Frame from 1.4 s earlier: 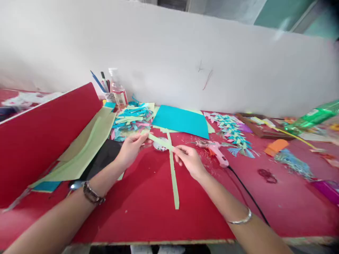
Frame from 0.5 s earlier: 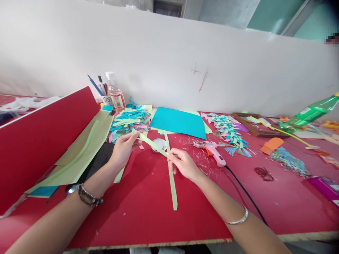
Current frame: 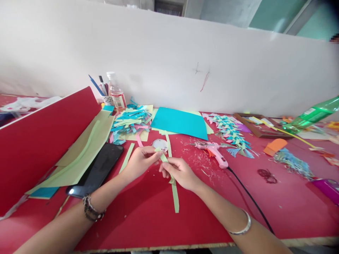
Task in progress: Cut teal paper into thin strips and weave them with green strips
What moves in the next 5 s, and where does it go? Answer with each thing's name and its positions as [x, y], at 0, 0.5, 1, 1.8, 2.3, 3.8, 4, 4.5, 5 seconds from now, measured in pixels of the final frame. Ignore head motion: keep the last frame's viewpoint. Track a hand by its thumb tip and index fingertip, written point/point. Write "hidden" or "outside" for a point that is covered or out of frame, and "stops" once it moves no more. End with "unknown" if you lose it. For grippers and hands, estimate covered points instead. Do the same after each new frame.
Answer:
light green paper strip: [165, 161] [169, 175] [169, 178] [168, 184] [134, 166] [133, 158] stops
long light green paper strip: [174, 188] [174, 188] [174, 188] [174, 188] [174, 188] [179, 178] [181, 173] [165, 164] [168, 170]
left hand: [163, 154]/[160, 164] [165, 158]/[166, 164] [163, 158]/[165, 161] [129, 127]/[128, 132] [114, 125]/[113, 126] [134, 128]/[136, 124] [146, 136]/[148, 128] [178, 160]/[175, 140] [172, 160]/[174, 166]
right hand: [162, 163]/[159, 172] [170, 157]/[167, 155] [168, 159]/[166, 159] [169, 166]/[170, 167] [142, 139]/[145, 141] [170, 163]/[163, 150] [175, 155]/[166, 152] [169, 148]/[164, 138] [174, 146]/[176, 144]

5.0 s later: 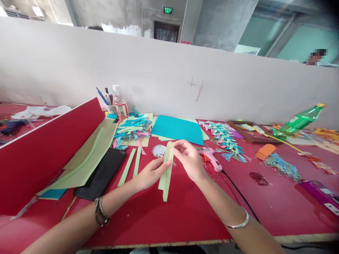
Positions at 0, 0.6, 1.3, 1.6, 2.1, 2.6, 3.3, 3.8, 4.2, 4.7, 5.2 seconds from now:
long light green paper strip: [167, 169] [166, 168] [166, 166] [167, 169] [168, 179] [161, 163] [164, 165] [164, 163] [165, 161] [165, 160] [163, 155]
left hand: [171, 162]/[173, 168] [167, 167]/[175, 168] [167, 170]/[175, 176] [168, 166]/[163, 176] [166, 169]/[163, 180] [161, 168]/[164, 168] [163, 164]/[163, 168] [161, 160]/[160, 165] [161, 161]/[160, 165] [158, 159]/[157, 166] [151, 154]/[151, 161]
right hand: [173, 149]/[174, 148] [175, 151]/[177, 150] [178, 150]/[179, 150] [171, 171]/[164, 166] [164, 183]/[167, 181] [173, 165]/[173, 172] [165, 171]/[166, 175] [168, 166]/[167, 173] [169, 164]/[170, 171] [172, 162]/[172, 167] [175, 159]/[175, 163]

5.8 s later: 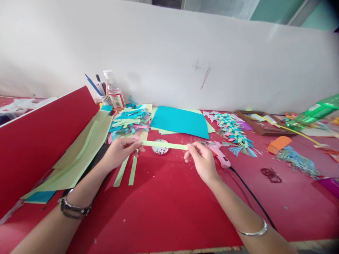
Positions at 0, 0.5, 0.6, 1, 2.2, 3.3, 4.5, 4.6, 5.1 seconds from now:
long light green paper strip: [165, 145] [165, 146] [165, 145] [162, 152] [161, 180] hidden hidden hidden hidden
teal paper sheet: [180, 121] [180, 121] [180, 121] [180, 121] [180, 121] hidden [182, 202] [182, 212] [172, 187]
left hand: [142, 143]/[143, 151] [141, 144]/[142, 153] [139, 143]/[142, 152] [148, 154]/[148, 161] [116, 161]/[122, 166] [136, 179]/[143, 165] [147, 248]/[164, 226] [150, 232]/[158, 231] [157, 208]/[164, 184]
right hand: [189, 145]/[188, 155] [192, 145]/[197, 158] [193, 143]/[195, 155] [164, 166]/[161, 147] [194, 172]/[197, 182] unknown

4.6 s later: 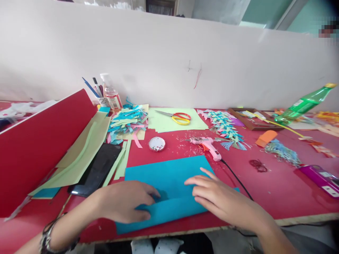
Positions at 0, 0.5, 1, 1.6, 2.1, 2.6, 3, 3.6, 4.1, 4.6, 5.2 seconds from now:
teal paper sheet: [174, 194] [168, 175] [167, 177] [171, 185] [179, 186] [186, 184] [188, 187] [188, 187] [186, 183] stops
left hand: [149, 217]/[156, 216] [154, 197]/[161, 177] [164, 206]/[170, 182] [156, 177]/[150, 169] [158, 178]/[155, 175] [158, 171]/[152, 177] [160, 172]/[157, 175] [159, 171]/[157, 175] [155, 167]/[150, 177] [154, 165]/[154, 170] [157, 165]/[156, 172]
right hand: [196, 198]/[199, 208] [176, 164]/[176, 166] [173, 165]/[173, 166] [182, 163]/[184, 168] [170, 171]/[175, 175] [170, 172]/[171, 168] [167, 169]/[175, 175] [164, 166]/[171, 173] [166, 165]/[167, 165] [168, 162]/[167, 167] [167, 160]/[168, 166]

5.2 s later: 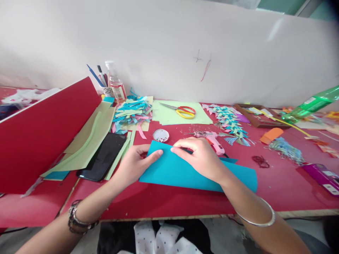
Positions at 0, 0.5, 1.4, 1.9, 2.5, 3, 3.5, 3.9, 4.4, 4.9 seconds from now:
teal paper sheet: [190, 172] [189, 173] [178, 173] [172, 172] [170, 171] [171, 173] stops
left hand: [163, 153]/[161, 160] [164, 157]/[162, 165] [167, 161]/[160, 160] [153, 157]/[146, 162] [166, 158]/[158, 161] [170, 157]/[165, 157] [165, 157]/[162, 154] [166, 189]/[178, 178] [149, 219]/[168, 190] [144, 221]/[164, 191]
right hand: [174, 149]/[173, 155] [172, 150]/[172, 155] [168, 157]/[176, 162] [187, 155]/[191, 161] [186, 152]/[190, 159] [175, 156]/[179, 158] [176, 156]/[180, 158] [176, 156]/[180, 159] [175, 157]/[180, 159] [174, 170]/[167, 165]

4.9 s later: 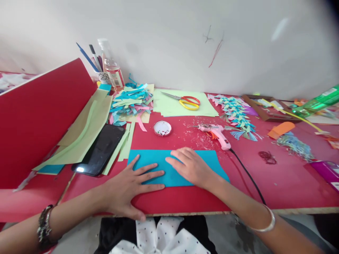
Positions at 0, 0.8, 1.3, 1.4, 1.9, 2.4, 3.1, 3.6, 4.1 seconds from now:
teal paper sheet: [174, 169] [176, 168] [175, 168] [176, 168] [173, 161] [177, 166] [179, 171] [176, 180] [149, 163]
left hand: [144, 217]/[165, 187] [144, 220]/[166, 188] [145, 217]/[166, 188] [145, 216]/[165, 188] [165, 177]/[169, 173] [184, 147]/[176, 151] [166, 152]/[166, 142] [177, 162]/[168, 169] [150, 146]/[136, 152]
right hand: [176, 165]/[168, 160] [206, 197]/[194, 186] [236, 195]/[224, 186] [235, 192]/[225, 185] [185, 177]/[181, 174] [198, 152]/[198, 157] [202, 157]/[201, 162] [197, 156]/[198, 166] [238, 141]/[232, 146]

